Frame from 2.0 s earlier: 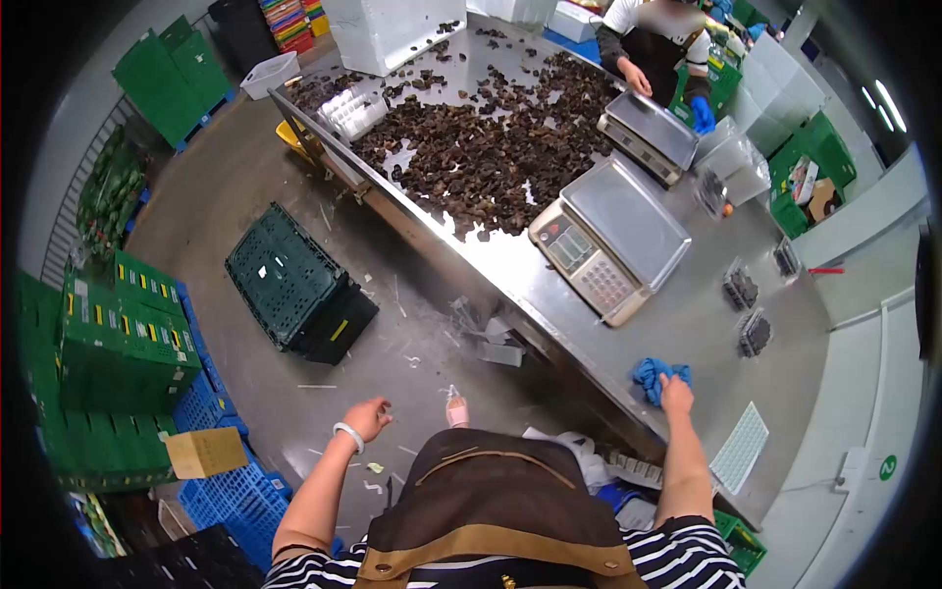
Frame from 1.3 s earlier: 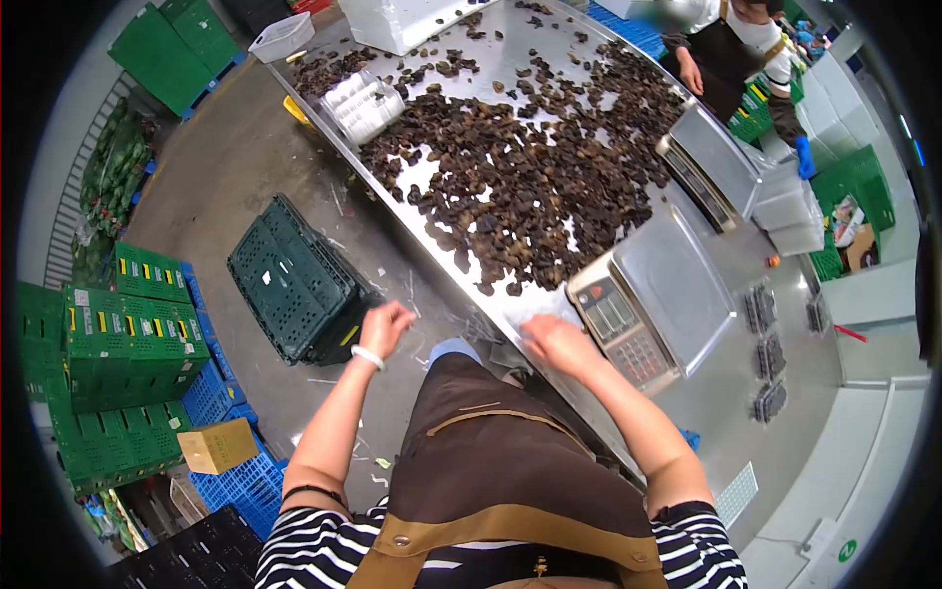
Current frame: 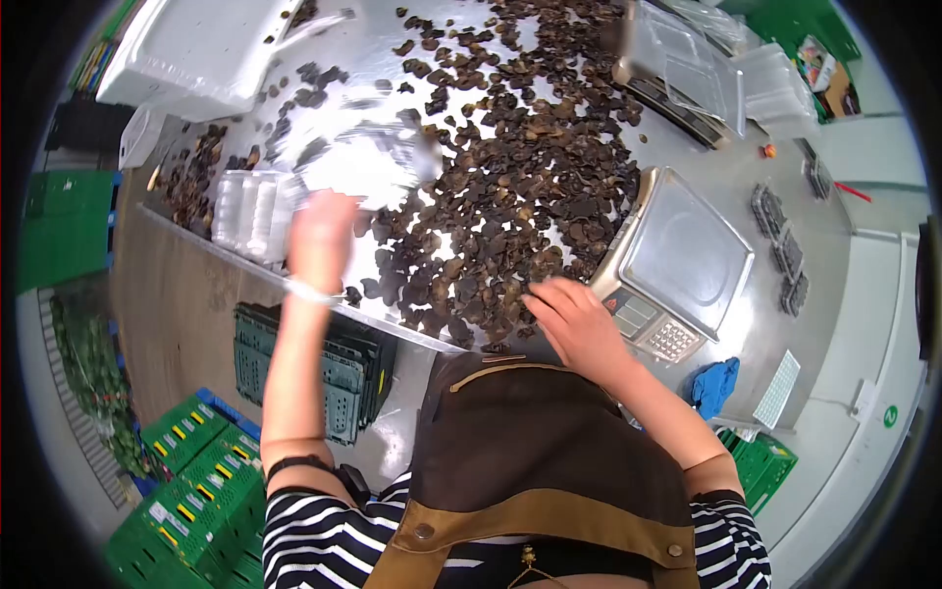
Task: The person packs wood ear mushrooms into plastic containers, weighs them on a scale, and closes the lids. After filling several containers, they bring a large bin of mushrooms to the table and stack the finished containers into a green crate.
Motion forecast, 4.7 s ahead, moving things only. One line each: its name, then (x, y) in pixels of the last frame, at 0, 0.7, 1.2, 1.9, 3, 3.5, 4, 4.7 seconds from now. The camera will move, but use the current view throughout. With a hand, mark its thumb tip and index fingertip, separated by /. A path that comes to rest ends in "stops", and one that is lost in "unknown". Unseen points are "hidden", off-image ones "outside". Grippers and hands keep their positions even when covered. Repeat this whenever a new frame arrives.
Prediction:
clear plastic clamshell container: (361, 155) (699, 251) (691, 254) (691, 254) (691, 254) (698, 255) stops
handful of wood ear mushrooms: hidden hidden hidden (443, 200) (721, 265) (714, 270) (709, 260) (709, 260)
left hand: (350, 219)/(348, 214) (399, 148)/(371, 131) (438, 224)/(433, 179) (414, 246)/(415, 179) (686, 266)/(720, 240) (678, 266)/(694, 232) (579, 152)/(591, 145) (652, 232)/(649, 220)
right hand: (547, 328)/(535, 300) (676, 295)/(676, 275) (499, 215)/(496, 166) (497, 235)/(475, 191) (688, 279)/(717, 251) (694, 303)/(714, 284) (709, 320)/(719, 302) (701, 249)/(710, 234)

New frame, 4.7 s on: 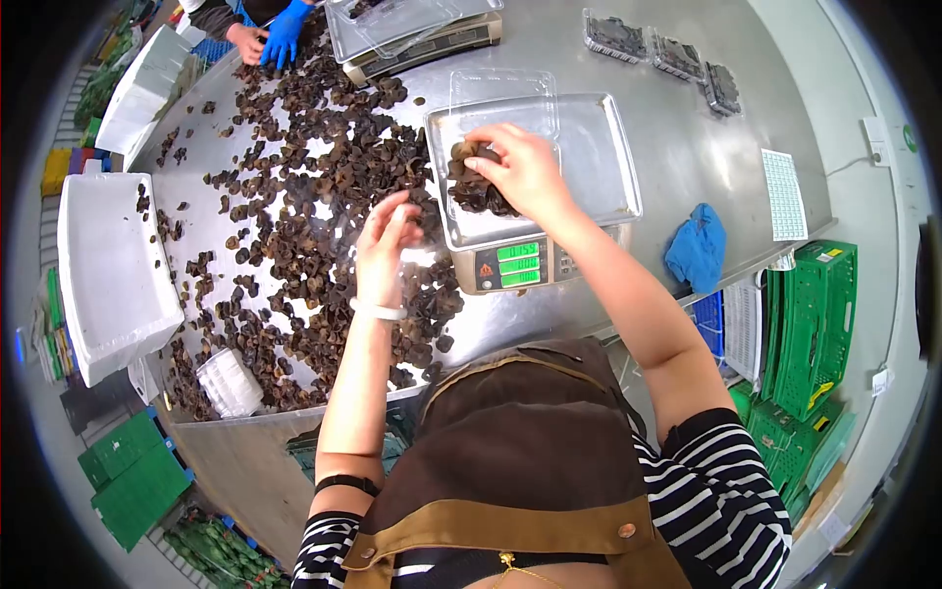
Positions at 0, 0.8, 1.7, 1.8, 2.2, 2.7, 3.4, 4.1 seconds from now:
stack of clear plastic containers: (230, 383) (230, 383) (230, 383) (230, 383) (230, 383) (230, 383) (199, 328) (288, 254)
clear plastic clamshell container: (493, 169) (505, 171) (662, 119) (696, 116) (740, 147) stops
clear plastic clamshell container: hidden hidden hidden hidden hidden (346, 189) (536, 159) (536, 159)
handful of wood ear mushrooms: (478, 180) (478, 180) (649, 107) (694, 117) (740, 147) stops
left hand: (402, 210)/(406, 196) (432, 101)/(455, 105) (333, 260)/(327, 250) (265, 309)/(254, 307) (248, 390)/(242, 396) (260, 374)/(250, 371) (248, 383)/(242, 383) (230, 339)/(227, 339)
right hand: (473, 170)/(470, 148) (551, 198)/(548, 179) (668, 186)/(659, 177) (684, 169)/(668, 163) (454, 251)/(451, 244) (305, 344)/(290, 341) (250, 327)/(249, 285) (327, 292)/(329, 253)

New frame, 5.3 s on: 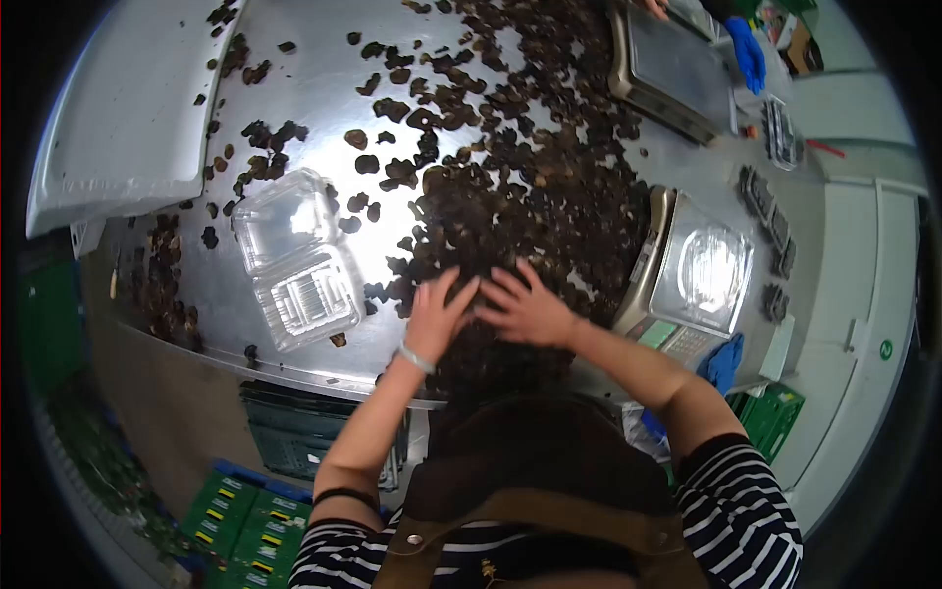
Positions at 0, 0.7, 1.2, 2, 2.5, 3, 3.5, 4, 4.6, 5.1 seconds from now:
handful of wood ear mushrooms: hidden (463, 308) (465, 308) (700, 259) (704, 274) (708, 275) (708, 275) (708, 275) (708, 275) (716, 280)
left hand: (469, 314)/(473, 276) (447, 326)/(463, 289) (471, 329)/(477, 284) (710, 280)/(737, 263) (719, 282)/(740, 275) (705, 225)/(708, 224) (598, 253)/(605, 241) (408, 266)/(416, 251) (510, 216)/(504, 202) (717, 288)/(733, 263)
right hand: (501, 337)/(480, 306) (507, 323)/(484, 305) (481, 336)/(480, 297) (708, 295)/(733, 271) (705, 324)/(717, 310) (720, 329)/(719, 319) (719, 332)/(722, 321) (564, 263)/(558, 235) (657, 303)/(662, 281) (728, 302)/(741, 286)

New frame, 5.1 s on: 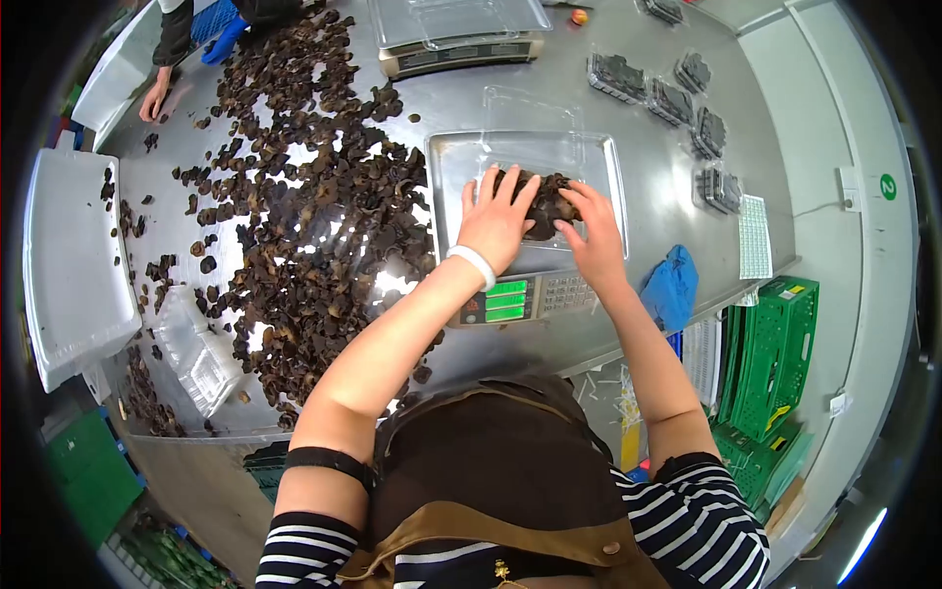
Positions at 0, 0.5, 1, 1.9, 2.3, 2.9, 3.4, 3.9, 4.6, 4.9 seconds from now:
clear plastic clamshell container: (536, 191) (536, 191) (536, 191) (536, 191) (536, 191) (536, 191) (526, 190) (516, 205) (680, 184) (687, 180)
handful of wood ear mushrooms: (542, 205) (529, 204) (529, 204) (529, 204) (529, 204) (529, 204) (529, 204) (522, 203) (679, 185) (688, 181)
left hand: (527, 217)/(529, 175) (277, 315)/(273, 313) (284, 307)/(278, 305) (187, 384)/(181, 381) (334, 348)/(328, 340) (494, 247)/(487, 219) (487, 109)/(488, 123) (478, 229)/(468, 226) (218, 371)/(198, 362) (224, 401)/(219, 400)
right hand: (561, 225)/(566, 195) (516, 336)/(504, 328) (444, 390)/(428, 383) (416, 405)/(400, 400) (341, 343)/(343, 338) (562, 218)/(575, 205) (577, 241)/(576, 209) (578, 241)/(575, 230) (665, 217)/(659, 209) (498, 282)/(493, 266)

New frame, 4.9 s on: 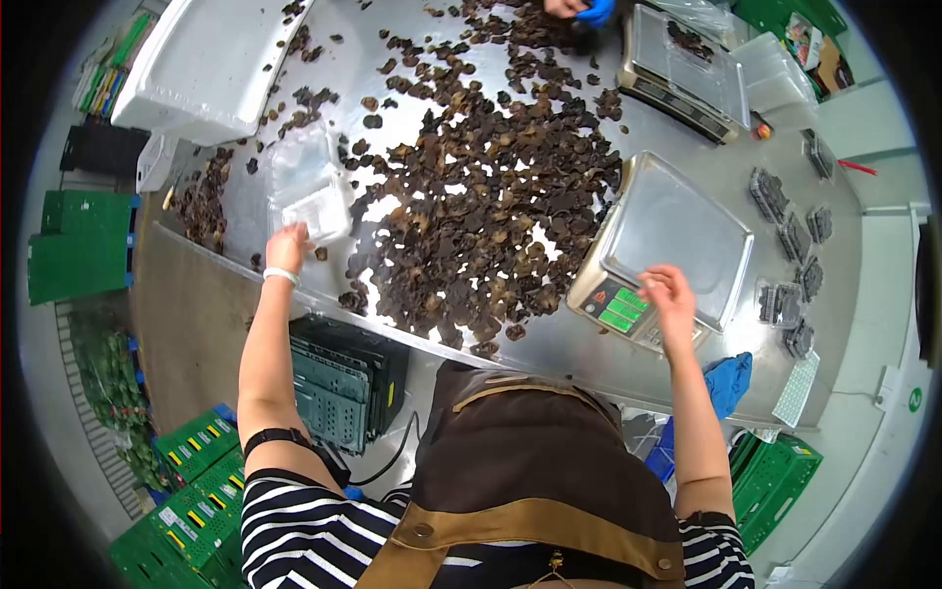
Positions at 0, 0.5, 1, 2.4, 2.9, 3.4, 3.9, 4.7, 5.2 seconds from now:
clear plastic clamshell container: hidden (539, 168) (686, 238) (686, 238) (686, 238) (686, 238) (686, 238) (685, 254) (663, 259)
handful of wood ear mushrooms: hidden hidden hidden (669, 238) (669, 241) (679, 246) (679, 246) (679, 246) (672, 259)
left hand: (304, 242)/(300, 238) (463, 239)/(465, 212) (429, 308)/(417, 268) (651, 232)/(697, 210) (656, 225)/(675, 204) (547, 164)/(563, 160) (470, 192)/(474, 176) (684, 179)/(679, 184) (638, 269)/(630, 253)
right hand: (651, 282)/(651, 269) (527, 254)/(525, 240) (531, 309)/(526, 271) (672, 270)/(702, 233) (660, 293)/(671, 275) (685, 332)/(687, 325) (674, 285)/(659, 304) (691, 308)/(704, 286) (700, 305)/(699, 297)

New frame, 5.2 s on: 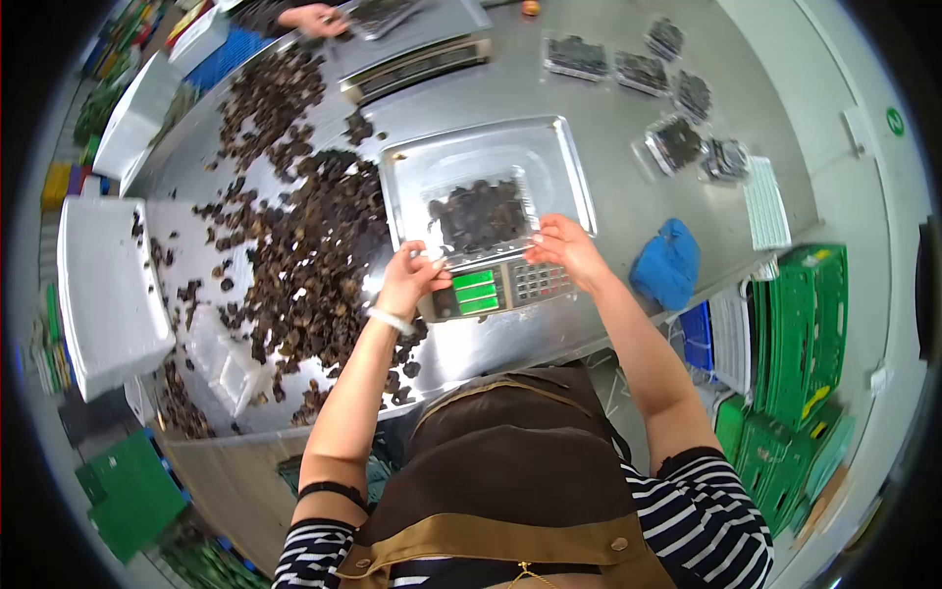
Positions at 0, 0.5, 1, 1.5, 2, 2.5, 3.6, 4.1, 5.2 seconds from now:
clear plastic clamshell container: (480, 218) (650, 178) (656, 208) stops
clear plastic clamshell container: hidden hidden (216, 373) (346, 211) (470, 186) stops
handful of wood ear mushrooms: (478, 216) (648, 179) (656, 208) stops
handful of wood ear mushrooms: hidden hidden hidden hidden hidden hidden (368, 376) (295, 327) (311, 333)
left hand: (439, 259)/(429, 247) (256, 322)/(237, 315) (243, 398)/(235, 396) (281, 376)/(258, 365) (339, 406)/(305, 383) (352, 383)/(324, 359) (371, 404)/(340, 369) (307, 349)/(275, 320) (320, 353)/(298, 314)
right hand: (537, 235)/(535, 226) (644, 231)/(641, 223) (438, 305)/(435, 293) (359, 297)/(355, 294) (409, 348)/(378, 326) (354, 318)/(359, 315) (405, 380)/(372, 351) (318, 322)/(284, 306) (326, 342)/(308, 311)

